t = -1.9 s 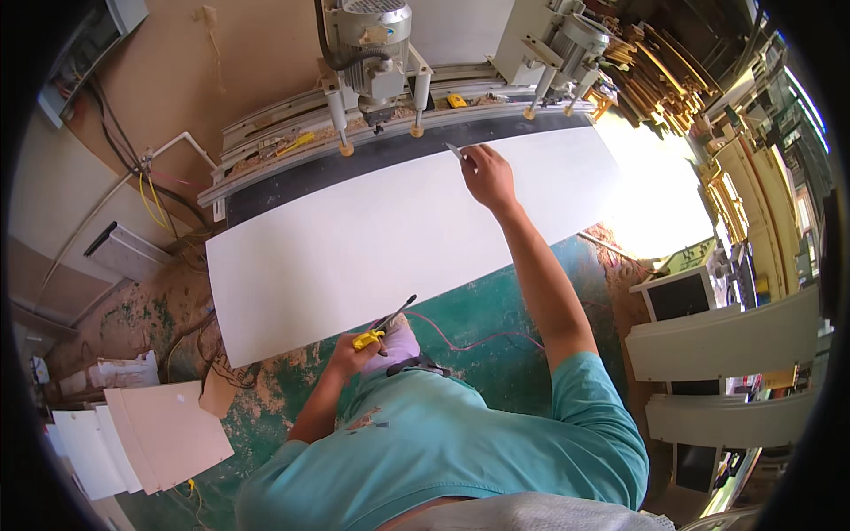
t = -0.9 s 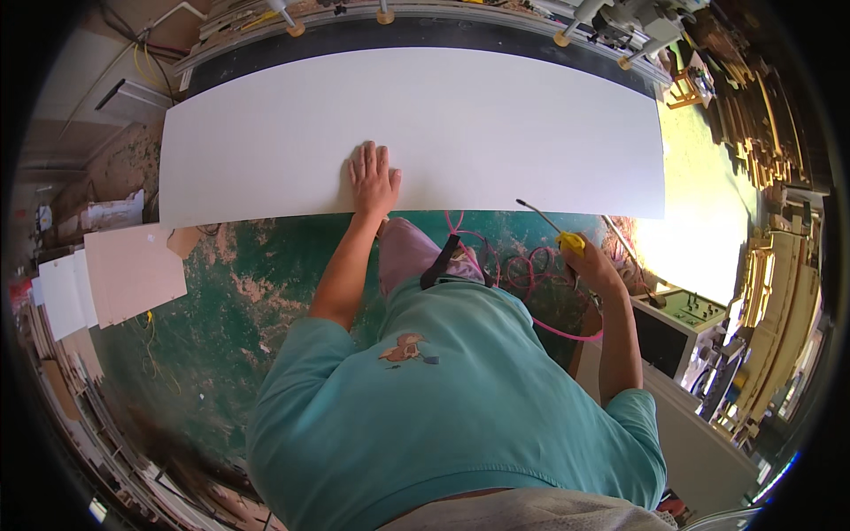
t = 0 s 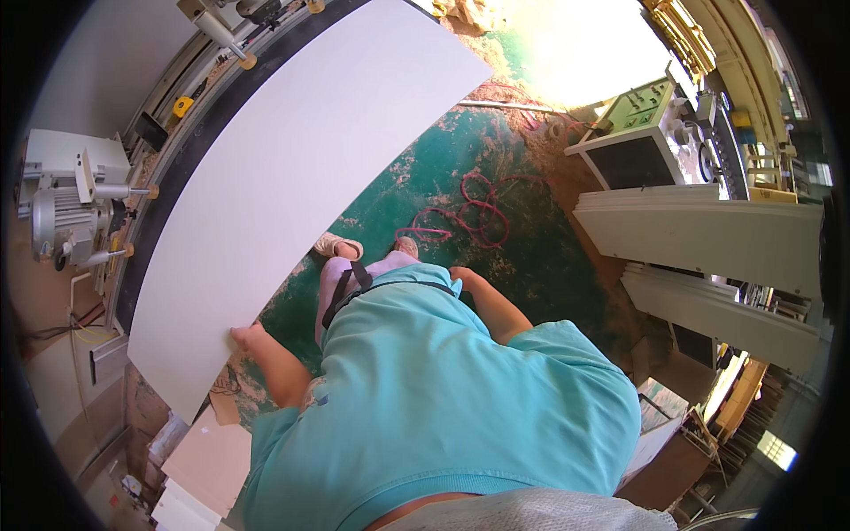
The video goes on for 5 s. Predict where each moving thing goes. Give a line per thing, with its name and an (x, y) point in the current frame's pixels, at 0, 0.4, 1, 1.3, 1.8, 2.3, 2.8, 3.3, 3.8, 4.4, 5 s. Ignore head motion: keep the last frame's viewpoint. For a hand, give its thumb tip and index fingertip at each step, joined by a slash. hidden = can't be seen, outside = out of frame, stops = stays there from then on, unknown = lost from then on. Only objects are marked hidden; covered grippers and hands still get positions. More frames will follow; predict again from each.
long white panel: (272, 179) (257, 202) (255, 205) (271, 197) (387, 198) (500, 305) (631, 469) (685, 389) (725, 287) (722, 268) (720, 258)
left hand: (220, 318)/(230, 338) (203, 328)/(199, 350) (195, 198)/(190, 204) (197, 186)/(188, 201) (216, 275)/(205, 284) (258, 413)/(247, 378) (526, 498)/(531, 441) (695, 346)/(687, 314) (701, 248)/(688, 238) (696, 237)/(682, 229) (696, 232)/(683, 224)
right hand: (436, 281)/(432, 276) (386, 175)/(376, 179) (404, 188)/(397, 186) (403, 192)/(394, 195) (466, 237)/(446, 228) (575, 394)/(564, 362) (652, 504)/(659, 479) (690, 439)/(695, 428) (729, 345)/(719, 335) (724, 317)/(717, 316) (720, 306)/(712, 306)

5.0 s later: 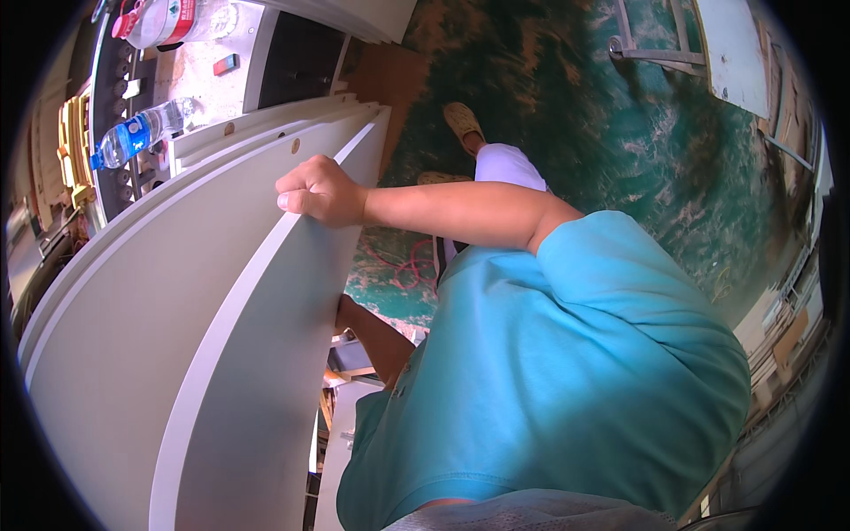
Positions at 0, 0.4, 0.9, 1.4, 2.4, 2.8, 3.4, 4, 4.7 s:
long white panel: (272, 332) (229, 358) (134, 287) (134, 237) (138, 352) (206, 301) (206, 301) (206, 301) hidden
left hand: (292, 323)/(296, 304) (273, 317)/(276, 297) (251, 302)/(253, 280) (272, 279)/(278, 266) unknown
right hand: (287, 201)/(311, 200) (265, 179)/(268, 175) (218, 201)/(198, 144) (222, 184)/(199, 144) (459, 2)/(462, 5) (433, 18)/(432, 16) (479, 25)/(478, 25) (407, 58)/(405, 56) (485, 245)/(482, 239)

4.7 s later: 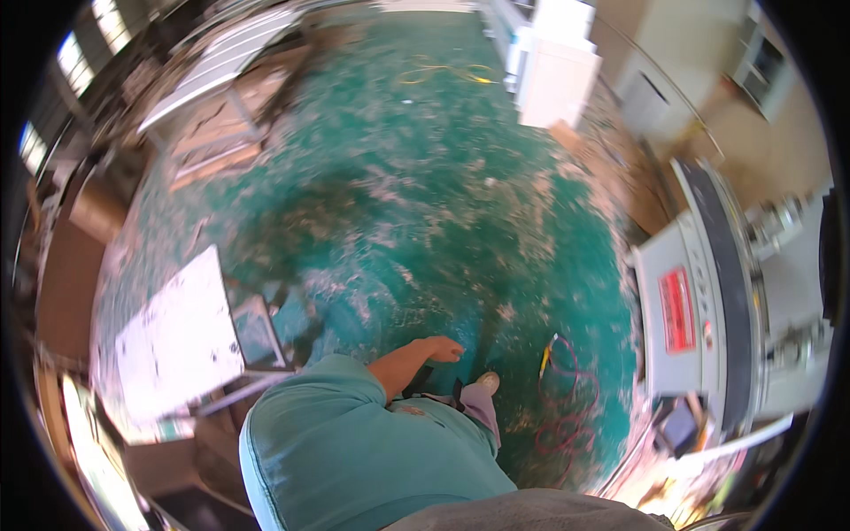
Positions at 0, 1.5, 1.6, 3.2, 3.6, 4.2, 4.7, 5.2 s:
long white panel: (199, 82) (199, 82) (199, 82) (199, 82) (182, 104) (177, 106) (184, 114) (189, 92)
left hand: (456, 359)/(460, 352) (258, 215)/(257, 222) (256, 216)/(255, 223) (186, 176)/(188, 177) (170, 139)/(171, 143) (166, 128)/(168, 135) (162, 141)/(168, 147) (169, 129)/(174, 131)
right hand: (496, 465)/(493, 467) (410, 157)/(413, 158) (399, 153)/(402, 153) (225, 86)/(227, 80) (220, 81)/(226, 75) (217, 86)/(222, 82) (224, 83)/(230, 85) (216, 80)/(219, 85)

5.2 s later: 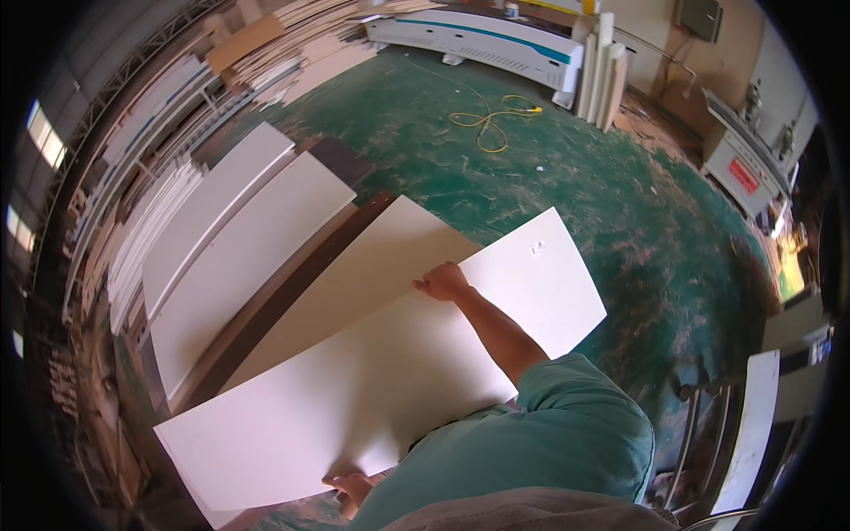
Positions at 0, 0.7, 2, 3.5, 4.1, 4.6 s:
long white panel: (392, 372) (605, 309) (751, 251) (759, 170) stops
left hand: (323, 469)/(330, 458) (482, 281)/(487, 278) (698, 206)/(699, 210) (732, 154)/(732, 156) (733, 146)/(733, 149) (739, 146)/(738, 150)
right hand: (418, 283)/(436, 287) (679, 283)/(674, 295) (781, 261)/(777, 271) (777, 176)/(777, 181) (771, 170)/(772, 174) (767, 164)/(767, 167)

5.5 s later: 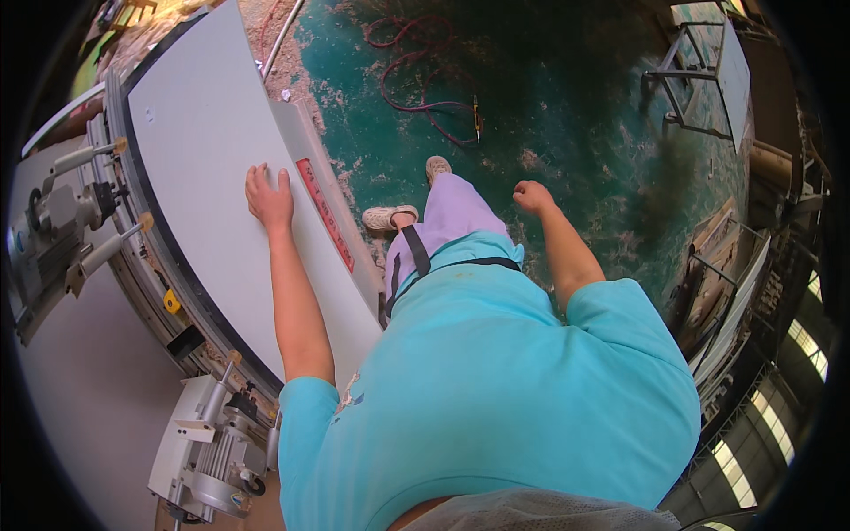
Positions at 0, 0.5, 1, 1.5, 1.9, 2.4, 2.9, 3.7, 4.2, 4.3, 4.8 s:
long white panel: (246, 219) (262, 230) (262, 230) (262, 230) (262, 230) (262, 230) (247, 262) (281, 217) (283, 233) (286, 233) (280, 230)
yellow air blow gun with pink hose: (477, 117) (477, 117) (457, 130) (445, 139) (494, 152) (480, 135) (339, 2) (160, 33) outside outside (249, 90)
left hand: (281, 173)/(262, 167) (255, 182)/(219, 178) (220, 199)/(193, 213) (218, 202)/(196, 210) (246, 174)/(214, 171) (468, 142)/(450, 132) (256, 153)/(238, 162) (228, 154)/(211, 168) (291, 188)/(301, 189) (292, 180)/(296, 181) (337, 238)/(331, 231)
right hand: (516, 191)/(517, 188) (488, 149)/(491, 152) (459, 132)/(460, 130) (449, 129)/(440, 124) (495, 168)/(497, 168) (512, 132)/(507, 146) (353, 37)/(344, 26) (190, 28)/(184, 37) outside outside (264, 66)/(267, 84)

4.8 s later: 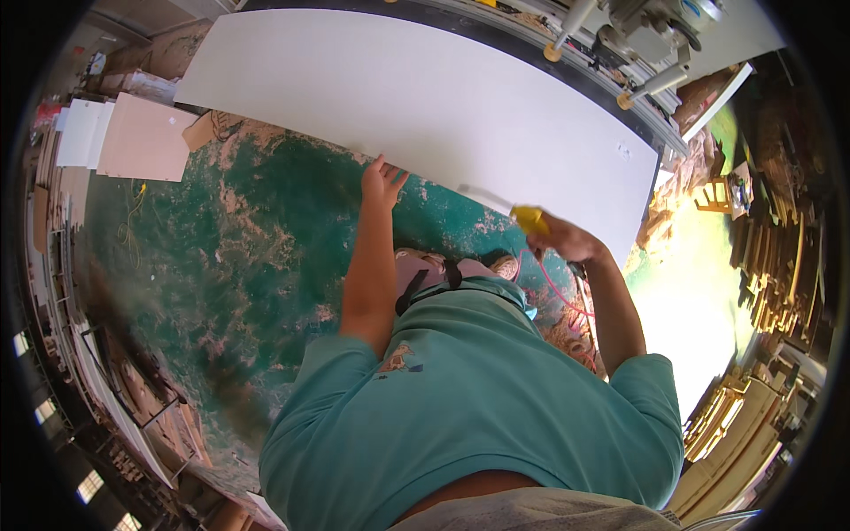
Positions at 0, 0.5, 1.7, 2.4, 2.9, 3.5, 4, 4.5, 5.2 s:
long white panel: (438, 106) (392, 90) stops
yellow air blow gun with pink hose: (529, 219) (360, 97) (240, 30) (235, 118) (321, 157) (361, 118) (330, 135) (378, 137) (479, 208)
left hand: (381, 155)/(391, 152) (281, 142)/(286, 138) (182, 154)/(187, 154) (251, 151)/(270, 123) (316, 171)/(321, 163) (364, 124)/(357, 133) (339, 132)/(347, 145) (389, 144)/(389, 156) (492, 216)/(484, 224)
right hand: (528, 246)/(519, 231) (357, 123)/(361, 114) (226, 59)/(239, 45) (225, 131)/(248, 108) (581, 176)/(578, 181) (489, 53)/(489, 56) outside (516, 112)/(518, 113) (646, 162)/(643, 161)

